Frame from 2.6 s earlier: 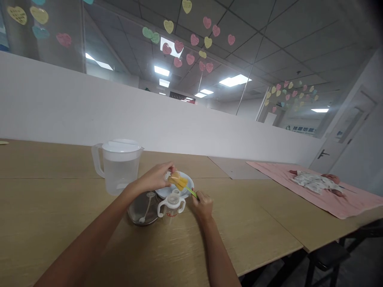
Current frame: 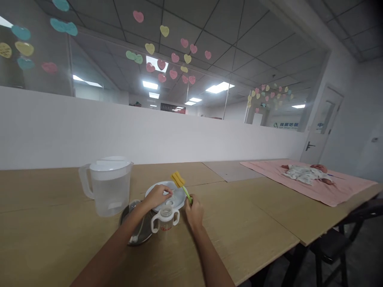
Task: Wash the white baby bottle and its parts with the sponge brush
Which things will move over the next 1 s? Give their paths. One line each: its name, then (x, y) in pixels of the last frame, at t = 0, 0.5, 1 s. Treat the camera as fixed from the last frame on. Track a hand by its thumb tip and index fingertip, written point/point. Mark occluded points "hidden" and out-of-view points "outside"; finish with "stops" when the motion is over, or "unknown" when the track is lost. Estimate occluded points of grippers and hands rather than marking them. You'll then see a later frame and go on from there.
small clear bottle tube: (168, 194) (164, 190) (168, 179)
left hand: (171, 194)/(172, 195) (167, 191)/(167, 191) (172, 179)/(166, 177)

